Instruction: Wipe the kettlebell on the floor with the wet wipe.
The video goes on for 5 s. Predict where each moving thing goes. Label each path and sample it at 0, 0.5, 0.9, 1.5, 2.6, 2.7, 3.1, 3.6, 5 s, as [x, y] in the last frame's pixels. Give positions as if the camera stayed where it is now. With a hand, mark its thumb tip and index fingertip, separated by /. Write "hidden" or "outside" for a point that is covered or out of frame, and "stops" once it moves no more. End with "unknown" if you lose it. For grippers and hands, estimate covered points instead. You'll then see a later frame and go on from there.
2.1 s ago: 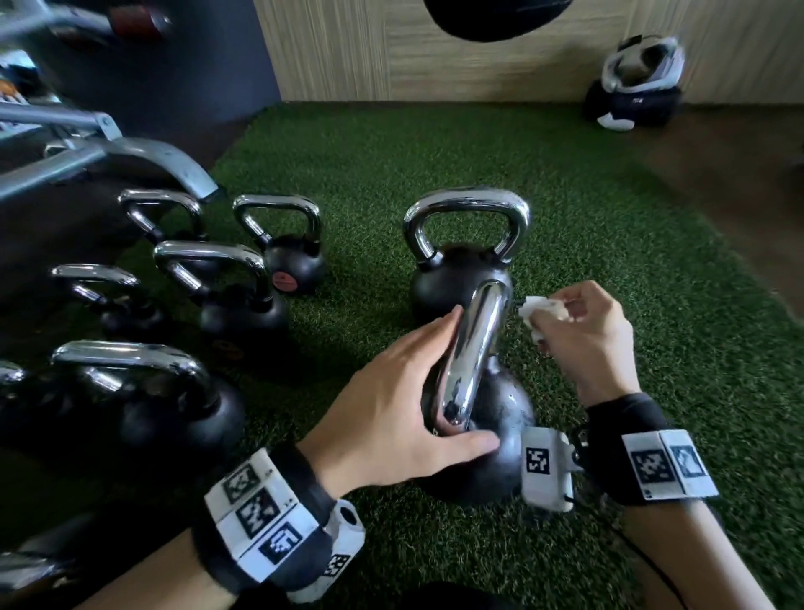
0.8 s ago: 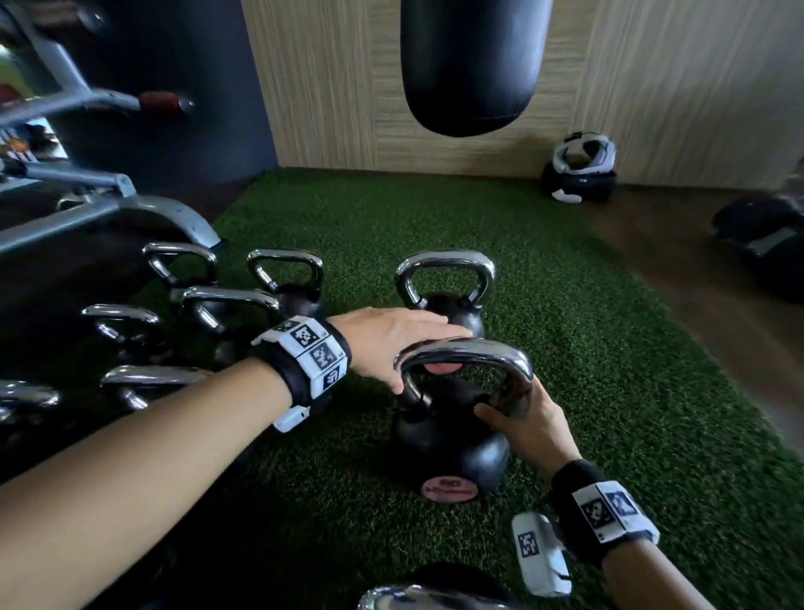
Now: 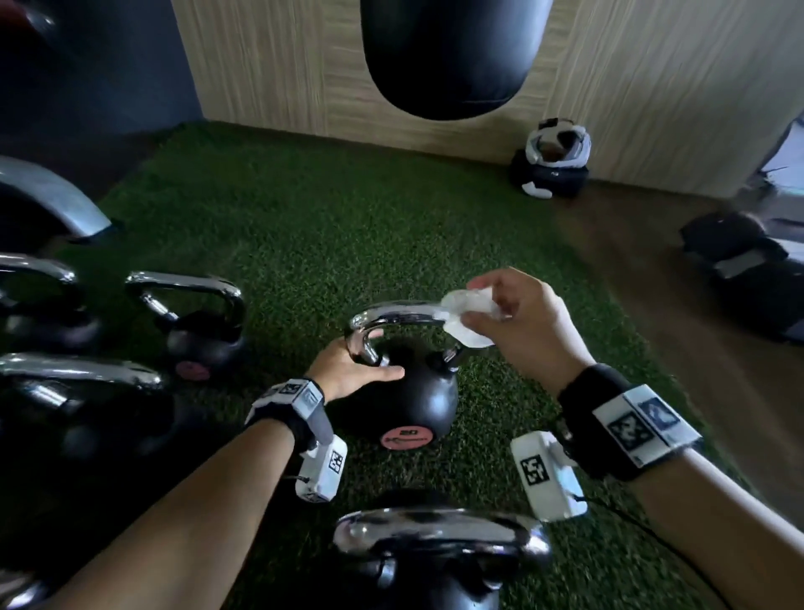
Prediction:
white wet wipe: [467, 314] [422, 299] [466, 308] [473, 373] [420, 288] [436, 296] [422, 304] [350, 320] [399, 315]
left hand: [404, 377]/[383, 343] [404, 378]/[386, 346] [403, 379]/[386, 346] [407, 374]/[380, 363] [404, 287]/[414, 266] [430, 289]/[438, 280] [414, 303]/[420, 292] [341, 318]/[342, 303] [400, 323]/[380, 339]
right hand: [466, 320]/[470, 294] [453, 306]/[430, 299] [487, 315]/[474, 305] [466, 367]/[465, 372] [462, 348]/[473, 331] [439, 370]/[449, 354] [432, 372]/[447, 345] [434, 376]/[447, 350] [467, 413]/[427, 402]

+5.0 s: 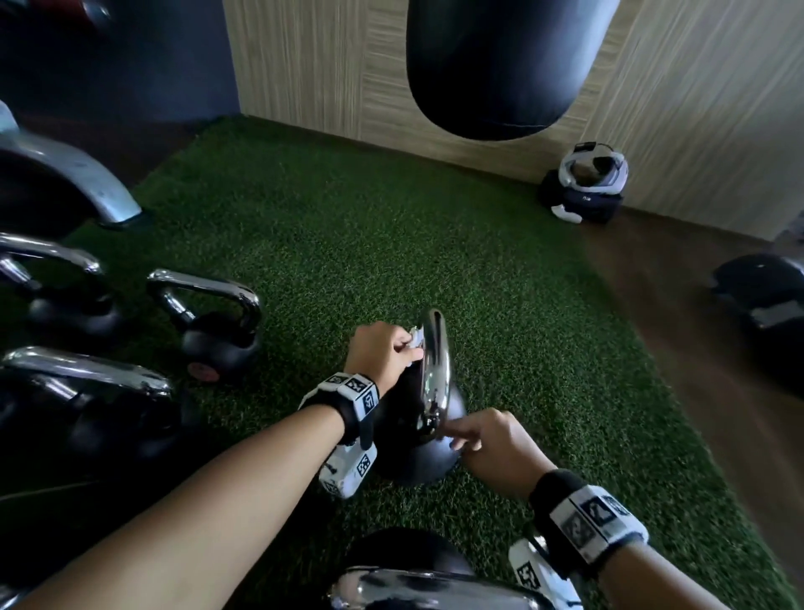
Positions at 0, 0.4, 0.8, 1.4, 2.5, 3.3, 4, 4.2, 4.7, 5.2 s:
white wet wipe: [416, 340] [414, 350] [419, 323] [425, 315] [406, 428] [436, 319] [470, 369] [467, 367] [441, 361] [454, 333]
left hand: [416, 347]/[394, 362] [412, 356]/[404, 346] [419, 333]/[417, 339] [421, 319]/[423, 309] [407, 438]/[406, 426] [425, 328]/[430, 323] [444, 435]/[409, 365] [436, 431]/[412, 374] [422, 438]/[397, 365] [427, 440]/[419, 357]
right hand: [477, 451]/[436, 435] [429, 406]/[424, 394] [420, 413]/[425, 377] [426, 407]/[423, 384] [429, 406]/[432, 374] [432, 347]/[437, 308] [476, 369]/[476, 363] [471, 375]/[474, 368] [435, 363]/[443, 356] [443, 340]/[444, 329]

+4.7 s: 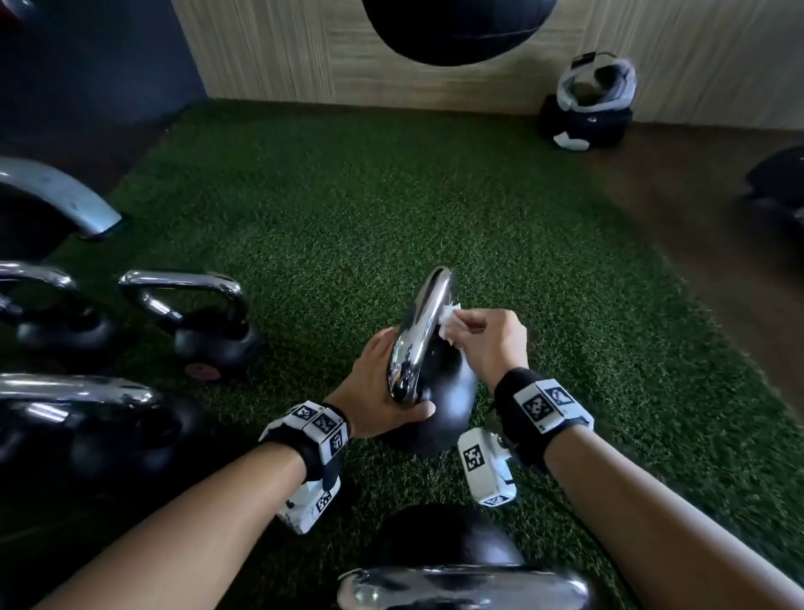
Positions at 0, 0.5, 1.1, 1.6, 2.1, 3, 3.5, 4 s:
white wet wipe: [448, 321] [456, 287] [441, 308] [431, 377] [431, 362] [440, 329] [437, 310] [449, 301]
left hand: [435, 407]/[401, 332] [440, 409]/[418, 320] [440, 405]/[419, 322] [436, 405]/[409, 329] [439, 409]/[418, 319] [440, 406]/[417, 332] [440, 411]/[421, 335] [440, 410]/[413, 328]
right hand: [442, 324]/[450, 315] [446, 298]/[444, 284] [446, 320]/[439, 302] [418, 397]/[433, 377] [422, 375]/[421, 366] [435, 349]/[421, 339] [436, 318]/[427, 314] [441, 305]/[448, 299]

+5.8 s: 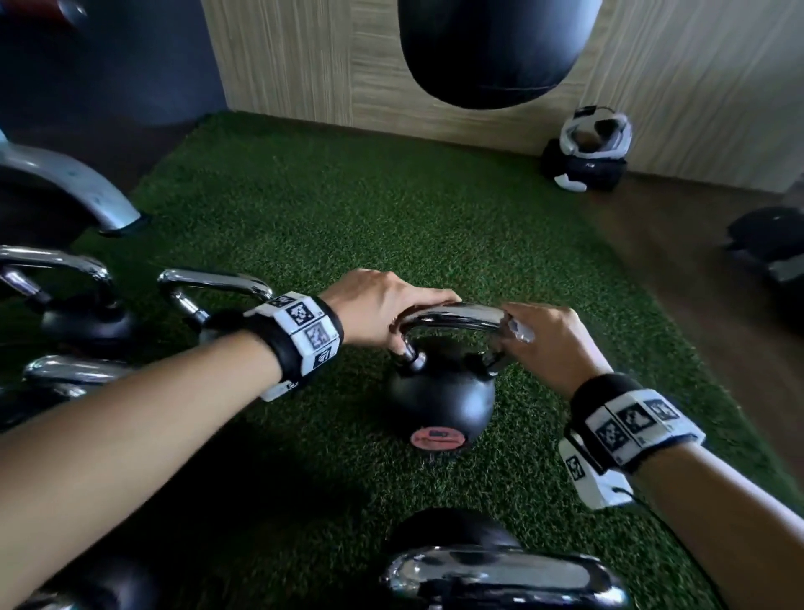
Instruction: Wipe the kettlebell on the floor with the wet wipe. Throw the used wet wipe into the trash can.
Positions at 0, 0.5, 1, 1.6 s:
white wet wipe: [513, 328] [538, 340] hidden hidden
left hand: [417, 354]/[454, 284] [278, 536]/[340, 447] unknown
right hand: [496, 339]/[497, 305] [554, 362]/[526, 324] unknown

